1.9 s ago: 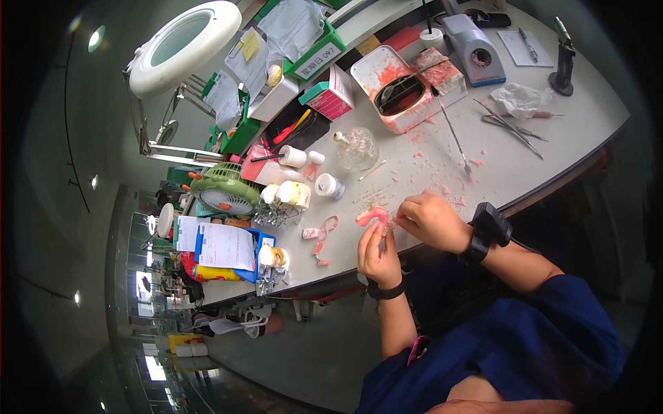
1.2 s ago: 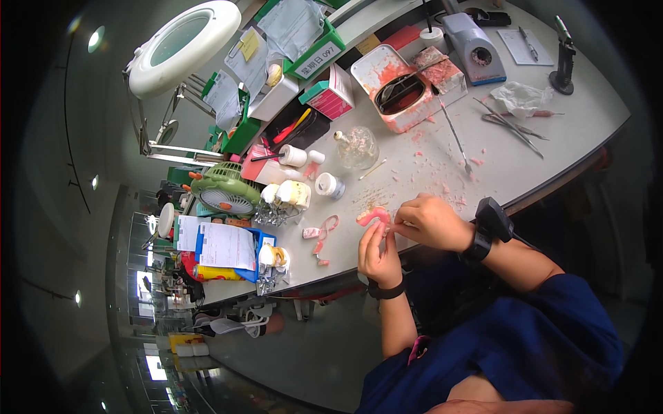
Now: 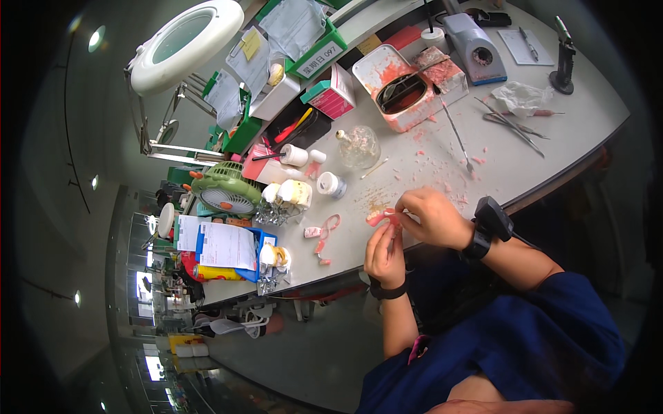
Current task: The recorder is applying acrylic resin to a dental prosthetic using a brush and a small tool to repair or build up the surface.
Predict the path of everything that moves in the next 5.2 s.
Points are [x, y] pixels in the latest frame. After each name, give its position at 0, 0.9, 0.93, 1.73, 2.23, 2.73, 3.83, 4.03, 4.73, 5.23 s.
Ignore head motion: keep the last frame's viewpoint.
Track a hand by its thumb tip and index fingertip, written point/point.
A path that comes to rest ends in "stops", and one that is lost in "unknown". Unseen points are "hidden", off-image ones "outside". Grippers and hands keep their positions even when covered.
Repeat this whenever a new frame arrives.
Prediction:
pink full-arch denture: [382, 215] [375, 215] [376, 215] [375, 215] [375, 215] [375, 215] [375, 215] [349, 228] [304, 254] [304, 256]
white cotton swab: [400, 213] [399, 222] [399, 221] [395, 232] [395, 232] [396, 231] [400, 226] [404, 211] [405, 216] [404, 216]
right hand: [397, 217]/[404, 211] [404, 224]/[405, 219] [404, 223]/[405, 218] [401, 233]/[400, 226] [401, 233]/[399, 227] [401, 232]/[402, 226] [400, 229]/[401, 224] [404, 216]/[406, 212] stops

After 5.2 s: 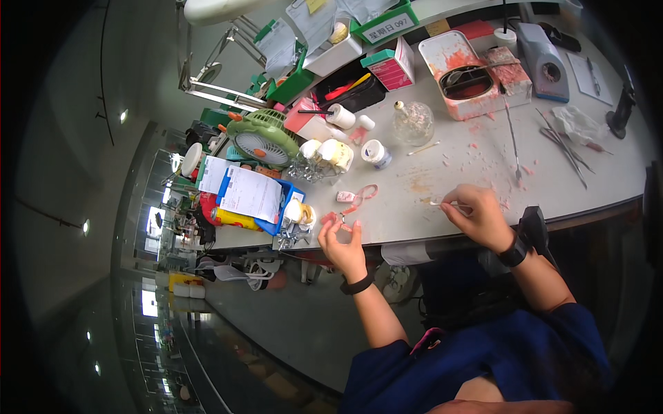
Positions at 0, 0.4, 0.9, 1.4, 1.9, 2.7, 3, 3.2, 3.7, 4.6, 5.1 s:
partial denture with metal bar: [345, 219] [409, 201] [426, 204] [426, 206] [423, 207] [436, 207] [420, 202] [358, 209] [351, 217] stops
white cotton swab: [444, 204] [440, 204] [446, 207] [444, 211] [439, 215] [444, 202] [440, 195] [446, 193] [427, 188] [395, 180] [395, 180]
left hand: [354, 222]/[339, 222] [396, 198]/[392, 188] [438, 214]/[415, 189] [437, 215]/[415, 191] [437, 216]/[411, 192] [446, 221]/[426, 193] [434, 216]/[407, 192] [380, 213]/[350, 205] [349, 222]/[320, 214] [357, 200]/[317, 209] [412, 170]/[375, 148]
right hand: [444, 209]/[448, 205] [443, 207]/[444, 201] [443, 209]/[444, 203] [443, 212]/[444, 207] [442, 213]/[442, 206] [441, 208]/[443, 202] [442, 201]/[445, 197] [445, 197]/[449, 194] [442, 201]/[437, 196] [573, 159]/[567, 126] unknown

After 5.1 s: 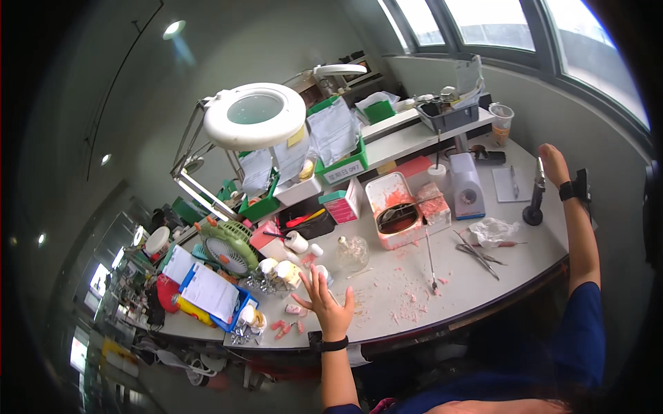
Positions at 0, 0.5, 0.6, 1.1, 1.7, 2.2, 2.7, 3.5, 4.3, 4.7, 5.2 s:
gray pen: [514, 182] [514, 182] [517, 178] [533, 156] [515, 161] [512, 161] [513, 161] [526, 161] hidden hidden [512, 159]
left hand: [349, 289]/[319, 271] [352, 285]/[316, 268] [352, 285]/[317, 269] [355, 285]/[321, 268] [342, 289]/[309, 273] [343, 287]/[310, 271] [346, 287]/[310, 272] [350, 290]/[318, 271] [347, 289]/[315, 273] [343, 290]/[311, 275] [339, 292]/[305, 275]
right hand: [546, 157]/[544, 151] [515, 172]/[512, 170] [513, 167]/[511, 164] [516, 158]/[519, 162] [495, 172]/[503, 174] [493, 173]/[501, 176] [494, 174]/[502, 176] [513, 169]/[516, 169] [505, 167]/[507, 169] [502, 168]/[505, 170] [499, 171]/[504, 173]

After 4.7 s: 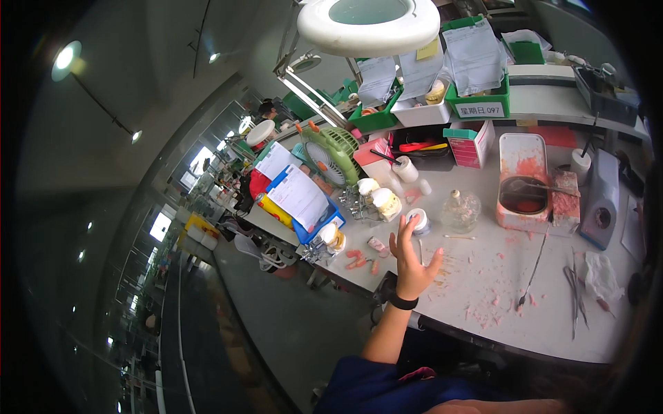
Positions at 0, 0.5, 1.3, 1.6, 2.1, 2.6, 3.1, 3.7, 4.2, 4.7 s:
left hand: [437, 249]/[410, 221] [431, 251]/[402, 219] [421, 252]/[392, 221] [438, 248]/[411, 219] [439, 249]/[413, 219] [444, 251]/[419, 220] [432, 249]/[405, 217] [427, 249]/[398, 218] [431, 249]/[405, 219] [428, 248]/[404, 218]

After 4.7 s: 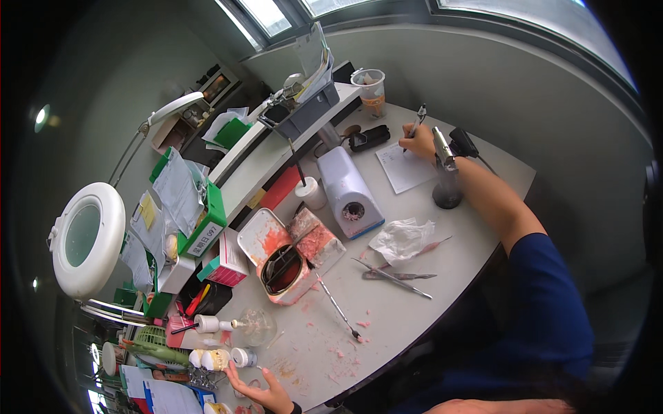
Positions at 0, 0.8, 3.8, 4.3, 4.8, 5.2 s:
gray pen: [414, 126] [417, 126] [428, 148] [405, 171] stops
left hand: [262, 370]/[226, 369] [260, 370]/[224, 369] [250, 379]/[248, 371] outside outside [205, 409]/[201, 408]
right hand: [400, 143]/[408, 143] [399, 142]/[407, 143] [422, 132]/[418, 124] unknown

